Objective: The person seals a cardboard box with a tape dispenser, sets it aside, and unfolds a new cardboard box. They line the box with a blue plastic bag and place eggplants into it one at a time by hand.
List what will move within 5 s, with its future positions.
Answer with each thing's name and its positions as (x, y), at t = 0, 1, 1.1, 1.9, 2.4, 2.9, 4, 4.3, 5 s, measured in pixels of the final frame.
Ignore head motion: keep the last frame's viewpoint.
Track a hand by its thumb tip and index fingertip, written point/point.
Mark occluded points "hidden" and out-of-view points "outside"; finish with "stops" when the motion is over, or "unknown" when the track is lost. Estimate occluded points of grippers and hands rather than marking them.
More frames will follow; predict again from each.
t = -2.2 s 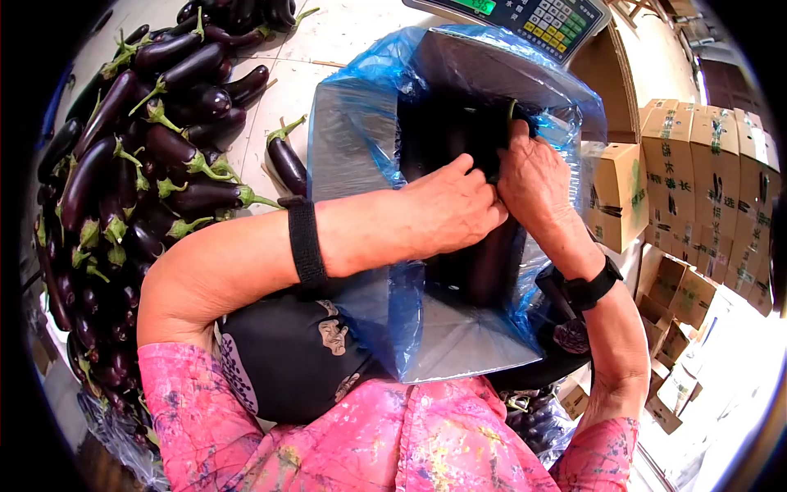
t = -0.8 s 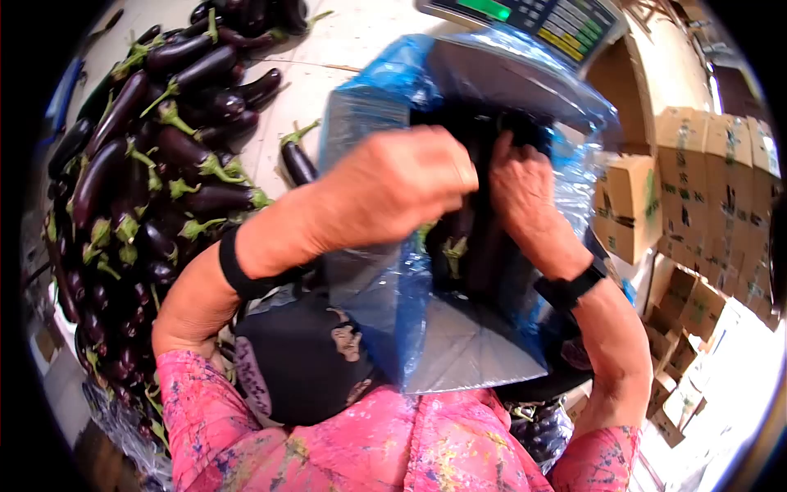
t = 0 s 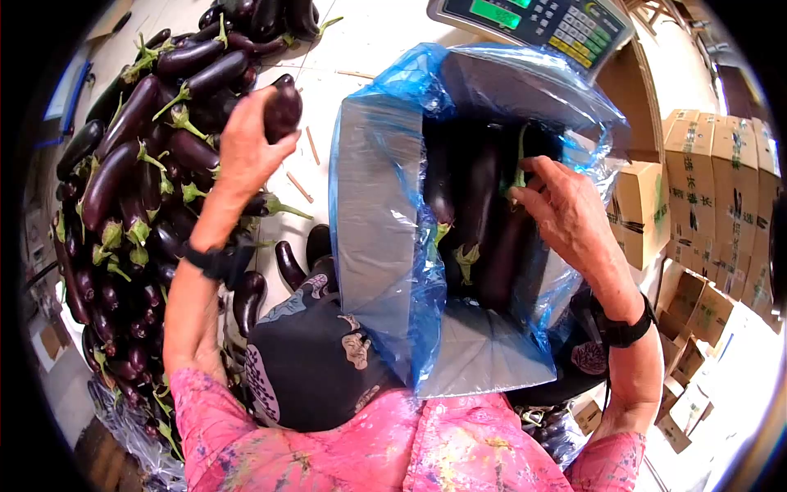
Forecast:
purple eggplant with curved stem: (280, 112) (505, 271) (508, 272) (540, 292) (498, 267) (488, 264) (496, 266) (504, 254) (492, 275)
purple eggplant with long stem: (216, 74) (216, 74) (216, 74) (216, 74) (216, 74) (216, 74) (222, 77) (282, 105) (449, 272)
long dark purple eggplant: (507, 246) (540, 239) stops
left hand: (291, 130)/(279, 91) (489, 305)/(509, 248) (482, 307)/(513, 256) (510, 320)/(569, 268) (474, 258)/(534, 257) (467, 260)/(550, 235) (206, 104)/(194, 84) (217, 138)/(236, 69) (432, 264)/(491, 236)
right hand: (520, 193)/(528, 171) (460, 434)/(446, 412) (467, 432)/(454, 411) (589, 301)/(564, 259) (516, 326)/(510, 282) (477, 283)/(513, 250) (468, 265)/(494, 233) (498, 257)/(525, 233) (488, 258)/(520, 238)

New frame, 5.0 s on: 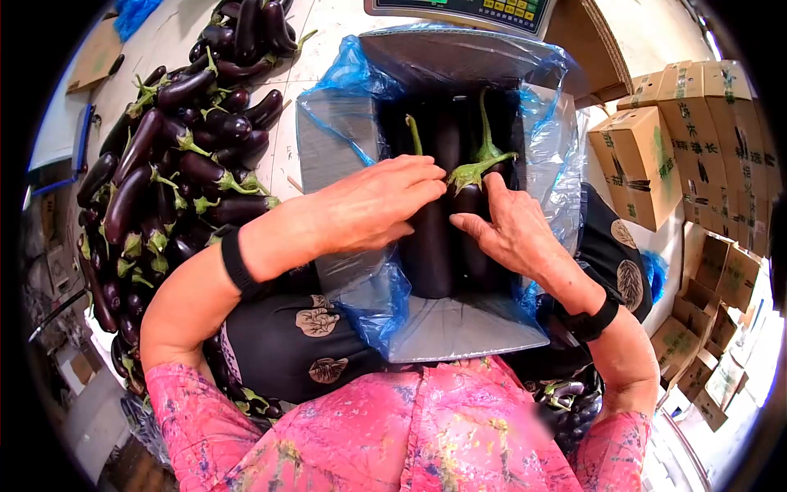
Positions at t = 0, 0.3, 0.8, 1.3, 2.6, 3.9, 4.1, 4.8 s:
blue plastic liner bag: (347, 160) (347, 160) (347, 160) (347, 160) (367, 220) (376, 237) (363, 223) (358, 227)
left hand: (402, 229)/(449, 193) (402, 223)/(440, 189) (303, 125)/(312, 100) (292, 119)/(298, 110) (343, 88)/(342, 74) (378, 52)/(365, 13) (381, 82)/(378, 52) (313, 99)/(312, 58)
right hand: (458, 218)/(491, 196) (456, 218)/(490, 198) (551, 154)/(554, 132) (565, 156)/(566, 135) (592, 126)/(590, 121) (565, 95)/(585, 64) (541, 93)/(548, 79) (579, 202)/(596, 191)

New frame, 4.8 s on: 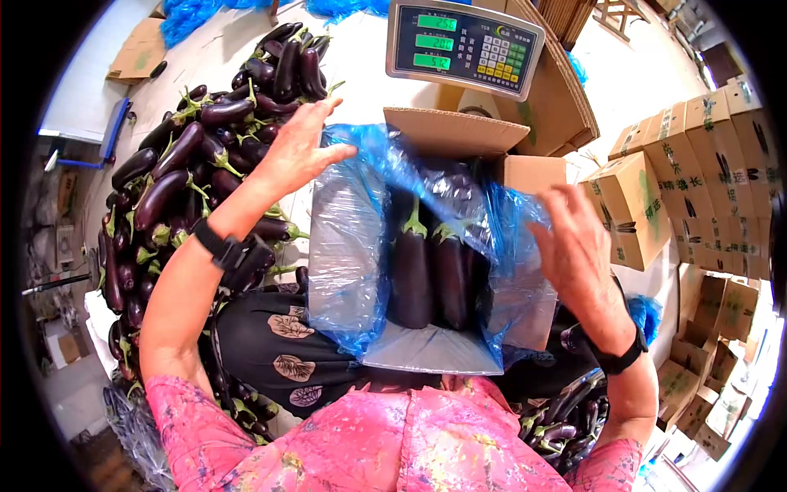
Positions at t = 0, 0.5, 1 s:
blue plastic liner bag: (363, 221) (356, 234) (409, 272)
left hand: (340, 140)/(342, 108) (337, 146)/(336, 140) (321, 338)/(362, 289)
right hand: (536, 223)/(549, 212) (525, 261)/(529, 249) (495, 386)/(510, 339)

